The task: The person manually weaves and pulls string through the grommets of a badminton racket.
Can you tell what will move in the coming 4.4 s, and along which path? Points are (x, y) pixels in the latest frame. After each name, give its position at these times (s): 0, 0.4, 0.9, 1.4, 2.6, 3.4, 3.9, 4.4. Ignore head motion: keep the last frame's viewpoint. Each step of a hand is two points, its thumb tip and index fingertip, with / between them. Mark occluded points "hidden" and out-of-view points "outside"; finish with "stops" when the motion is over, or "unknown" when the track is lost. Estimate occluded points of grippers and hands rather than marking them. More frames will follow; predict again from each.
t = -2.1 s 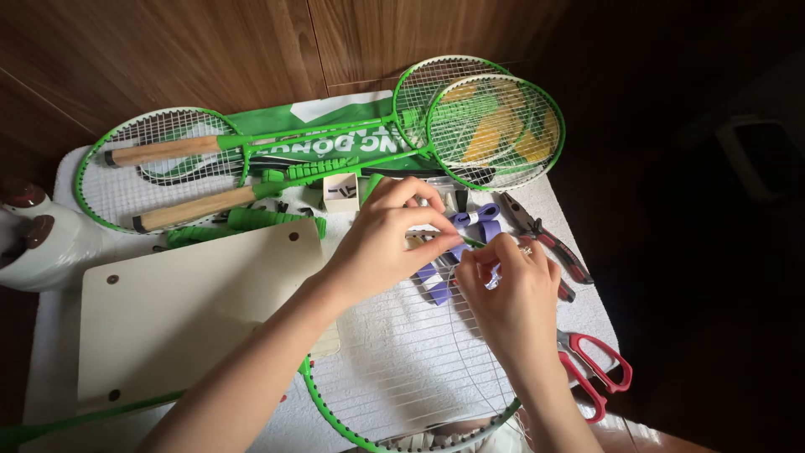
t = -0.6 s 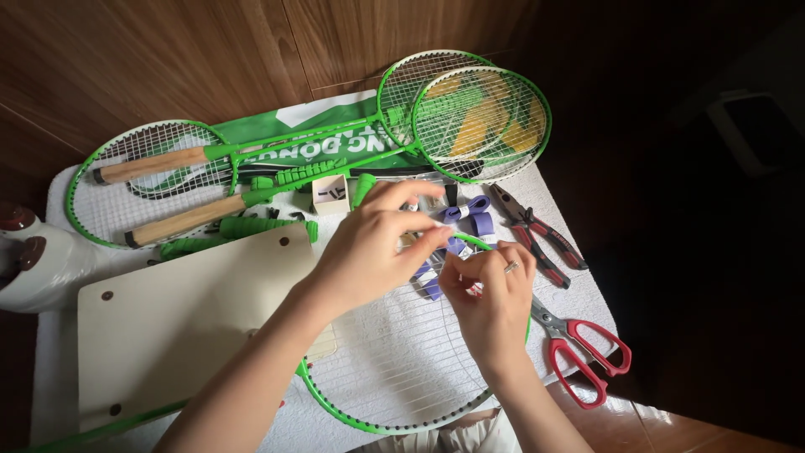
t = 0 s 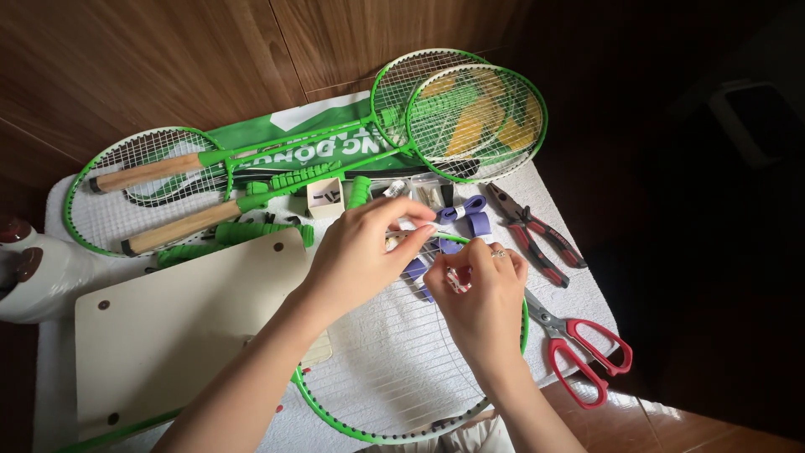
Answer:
left hand: (430, 230)/(426, 217) (427, 230)/(430, 217) (426, 232)/(431, 220) (427, 233)/(433, 219) (431, 243)/(430, 233) (431, 236)/(428, 220) stops
right hand: (437, 262)/(454, 267) (437, 263)/(451, 269) (430, 260)/(449, 258) (436, 262)/(450, 258) (440, 260)/(455, 258) (436, 265)/(451, 265) (436, 261)/(449, 248) (434, 258)/(448, 250)

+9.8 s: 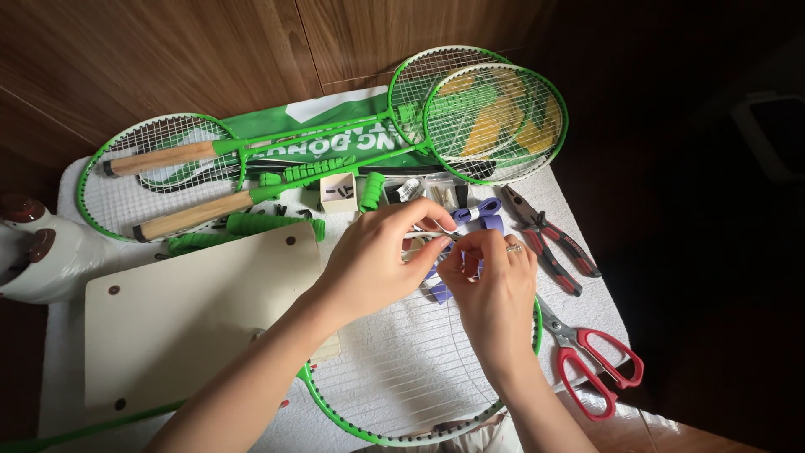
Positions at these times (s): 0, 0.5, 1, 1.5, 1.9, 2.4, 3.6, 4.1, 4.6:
red-handled scissors: (576, 345) (576, 345) (570, 348) (668, 314) (601, 275) (598, 268) (616, 356) (577, 345) (577, 345)
white racket string: (454, 243) (452, 272) (453, 267) (448, 269) (445, 257) (441, 255) (453, 268) (478, 247) (473, 193)
left hand: (447, 240)/(446, 227) (443, 233)/(444, 220) (442, 232)/(443, 222) (438, 227)/(411, 242) (434, 227)/(409, 243) (427, 225)/(409, 243) (424, 240)/(396, 249) (393, 277)/(381, 242) (419, 227)/(423, 222)
right hand: (448, 259)/(465, 248) (510, 274)/(537, 244) (586, 391)/(603, 355) (686, 336)/(672, 322) (614, 287)/(595, 279) (610, 276)/(604, 282) (633, 391)/(648, 363) (571, 295)/(572, 264) (494, 112)/(489, 119)

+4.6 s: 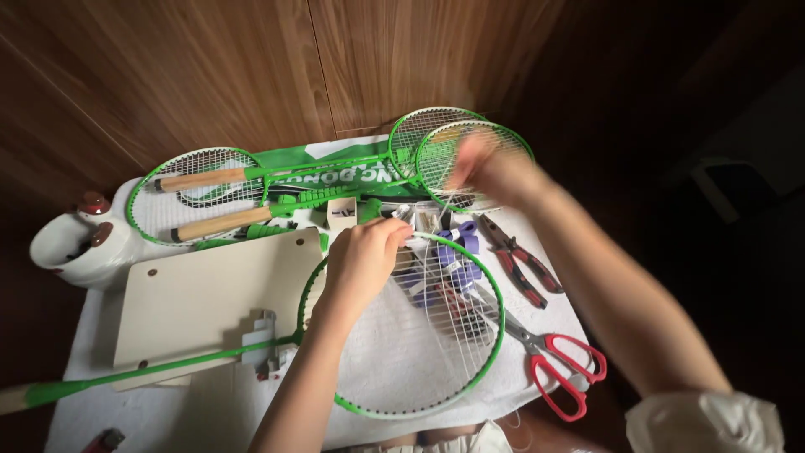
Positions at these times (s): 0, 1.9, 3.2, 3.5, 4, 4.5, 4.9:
white racket string: (447, 204) (452, 203) (441, 219) (467, 226) (466, 201) (430, 239) (473, 202)
right hand: (470, 149)/(467, 154) (534, 144)/(504, 134) (486, 192)/(477, 193) (598, 96)/(591, 85) (522, 149)/(518, 126) (461, 238)/(446, 236) (568, 140)/(539, 124)

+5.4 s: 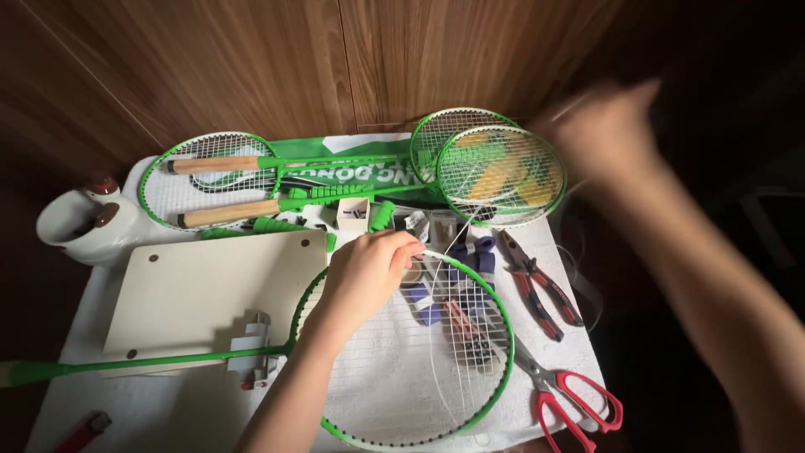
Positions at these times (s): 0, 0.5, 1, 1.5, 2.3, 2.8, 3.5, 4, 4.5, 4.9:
white racket string: (472, 221) (444, 253) (474, 234) (504, 198) (548, 183) (467, 231) (509, 222) (459, 240) (486, 194) (485, 184)
left hand: (409, 247)/(418, 249) (415, 245)/(421, 243) (416, 246)/(420, 246) (421, 241)/(425, 240) (427, 242)/(429, 244) (425, 240)/(429, 242) (436, 242)/(435, 242) (467, 223)/(462, 232) (474, 189)/(468, 202) (468, 178)/(468, 196)
right hand: (556, 149)/(549, 146) (464, 255)/(444, 247) (591, 137)/(578, 99) (642, 112)/(628, 107) (567, 133)/(563, 120) (520, 213)/(524, 212) (517, 235)/(476, 207) (541, 327)/(550, 307) (512, 325)/(494, 317) (512, 327)/(506, 317)

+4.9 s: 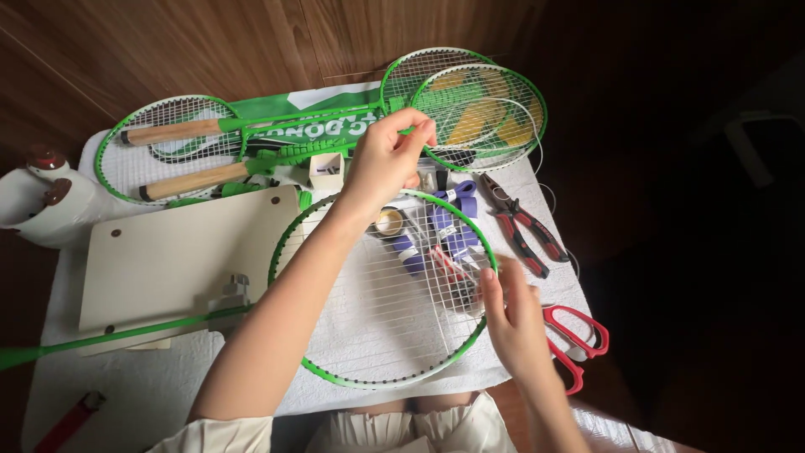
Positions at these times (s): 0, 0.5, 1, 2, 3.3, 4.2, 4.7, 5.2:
white racket string: (448, 130) (450, 142) (450, 139) (450, 140) (454, 142) (453, 143) (476, 163) (580, 180)
left hand: (431, 125)/(433, 144) (438, 128)/(439, 146) (440, 132)/(439, 151) (438, 130)/(440, 148) (440, 133)/(440, 150) (439, 134)/(438, 153) (424, 118)/(433, 120) (463, 258)/(465, 238)
right hand: (487, 271)/(482, 264) (472, 278)/(436, 269) (479, 281)/(435, 274) (475, 246)/(431, 237) (495, 307)/(455, 296) (483, 310)/(450, 298) (538, 213)/(524, 203) (664, 186)/(669, 195)

